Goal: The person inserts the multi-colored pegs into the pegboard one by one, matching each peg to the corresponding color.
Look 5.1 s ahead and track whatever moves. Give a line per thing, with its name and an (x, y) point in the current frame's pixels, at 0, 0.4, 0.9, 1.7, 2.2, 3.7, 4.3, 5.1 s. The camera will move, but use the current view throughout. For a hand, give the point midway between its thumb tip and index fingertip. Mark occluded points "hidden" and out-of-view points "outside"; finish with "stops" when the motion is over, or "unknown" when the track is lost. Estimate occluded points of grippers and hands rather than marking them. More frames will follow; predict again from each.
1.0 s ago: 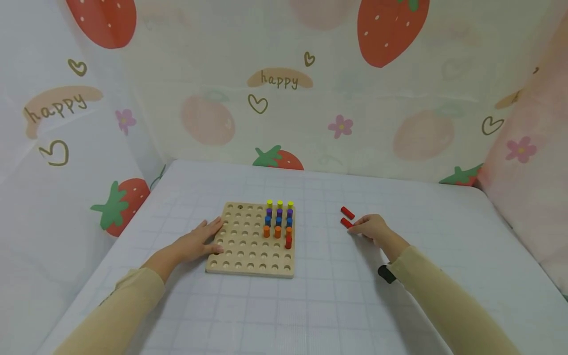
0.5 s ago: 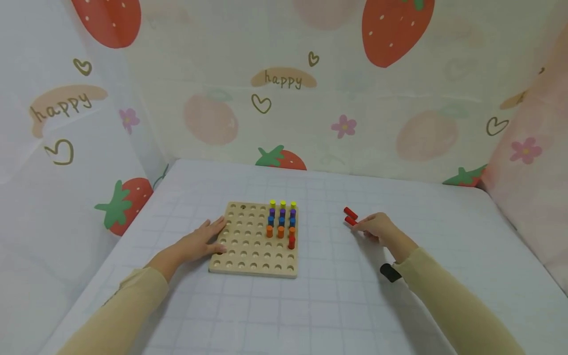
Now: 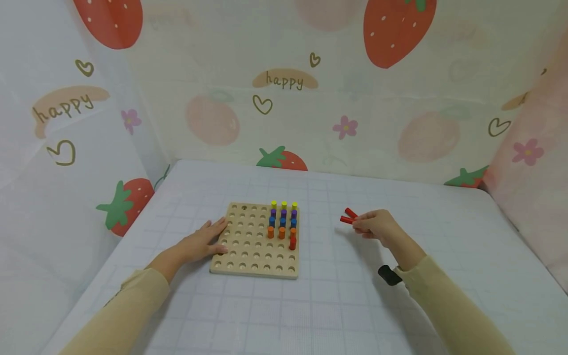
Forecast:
red wooden peg: (348, 220) (345, 223) (333, 225) (310, 229) (299, 231) (283, 242) stops
right hand: (344, 220) (342, 217) (332, 217) (310, 220) (299, 222) (281, 235) (278, 234) (328, 211)

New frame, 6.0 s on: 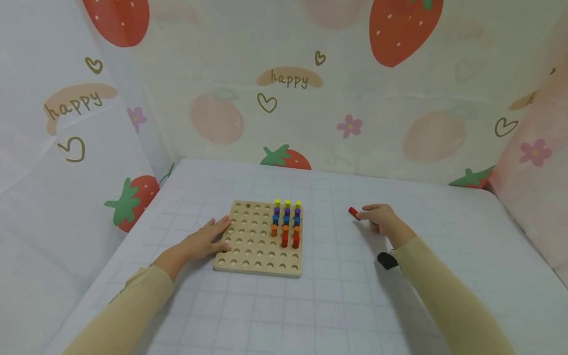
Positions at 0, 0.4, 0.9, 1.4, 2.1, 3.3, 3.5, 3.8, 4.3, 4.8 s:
red wooden peg: (355, 213) (355, 213) (355, 214) (352, 220) (338, 222) (304, 227) (300, 228) (291, 229) (280, 235) (276, 239)
right hand: (352, 210) (349, 214) (352, 215) (348, 217) (334, 217) (305, 219) (300, 219) (292, 221) (281, 227) (273, 232)

